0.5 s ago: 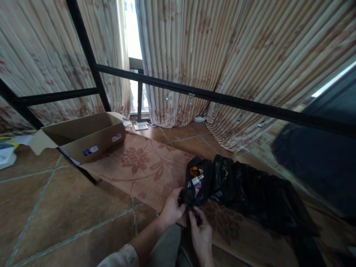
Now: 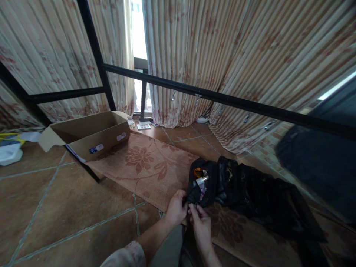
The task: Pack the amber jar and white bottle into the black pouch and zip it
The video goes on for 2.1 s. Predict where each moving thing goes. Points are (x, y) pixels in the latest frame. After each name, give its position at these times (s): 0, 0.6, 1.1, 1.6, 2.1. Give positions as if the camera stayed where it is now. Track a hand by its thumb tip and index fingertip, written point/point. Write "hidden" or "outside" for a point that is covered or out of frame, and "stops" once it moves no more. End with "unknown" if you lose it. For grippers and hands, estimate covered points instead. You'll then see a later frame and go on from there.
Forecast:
black zip pouch: (201, 183) (202, 182) (203, 178) (204, 176) (205, 175)
right hand: (191, 205)/(189, 211) (196, 201)/(192, 206) (203, 187)/(198, 190) (202, 210)/(195, 216) (217, 213)/(212, 218)

